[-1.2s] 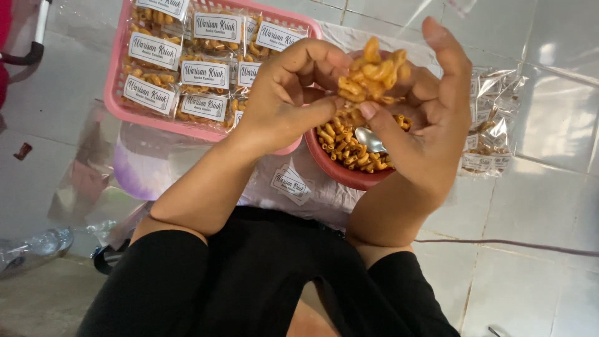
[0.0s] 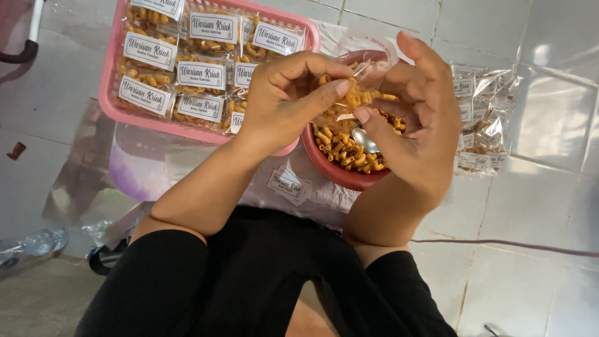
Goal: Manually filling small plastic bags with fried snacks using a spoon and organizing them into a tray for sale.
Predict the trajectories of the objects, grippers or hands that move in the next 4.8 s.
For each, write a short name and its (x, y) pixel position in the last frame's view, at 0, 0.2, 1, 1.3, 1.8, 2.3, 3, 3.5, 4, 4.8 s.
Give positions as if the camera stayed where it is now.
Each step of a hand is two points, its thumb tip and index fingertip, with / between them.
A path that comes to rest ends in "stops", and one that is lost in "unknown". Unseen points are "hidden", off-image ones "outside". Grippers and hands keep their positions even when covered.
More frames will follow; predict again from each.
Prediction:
small clear plastic bag of fried snacks: (354, 94) (342, 106) (339, 118) (350, 103) (348, 98) (339, 105) (331, 130) (329, 143) (327, 143) (333, 150)
metal spoon: (371, 143) (371, 143) (371, 143) (371, 143) (371, 143) (371, 143) (371, 143) (409, 140) (413, 139) (457, 155)
left hand: (344, 91)/(346, 76) (345, 93)/(347, 85) (345, 103)/(340, 75) (342, 99)/(334, 81) (338, 133)/(359, 111) (332, 143)/(353, 108) (324, 153)/(334, 131) (324, 169)/(332, 153) (322, 171)/(329, 153) (324, 177)/(333, 153)
right hand: (360, 113)/(408, 42) (363, 105)/(413, 45) (362, 99)/(419, 36) (369, 94)/(425, 32) (376, 89)/(431, 30) (372, 98)/(375, 70) (408, 143)/(436, 123) (444, 157)/(447, 143) (435, 151)/(442, 144) (532, 175)/(540, 158)

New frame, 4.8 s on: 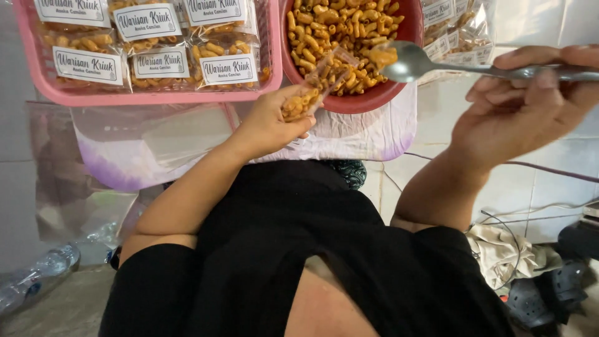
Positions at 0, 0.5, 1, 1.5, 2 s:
small clear plastic bag of fried snacks: (314, 90) (319, 95) (300, 76) (293, 126) (296, 110)
metal spoon: (473, 68) (435, 92) (381, 66) stops
left hand: (310, 124)/(314, 93) (314, 126)/(320, 97) (290, 137)/(328, 84) (238, 97)/(309, 90) (281, 128)/(276, 104)
right hand: (555, 74)/(571, 51) (504, 133)/(539, 125) (450, 45)/(514, 21) (310, 108)/(289, 34) (345, 114)/(346, 61)

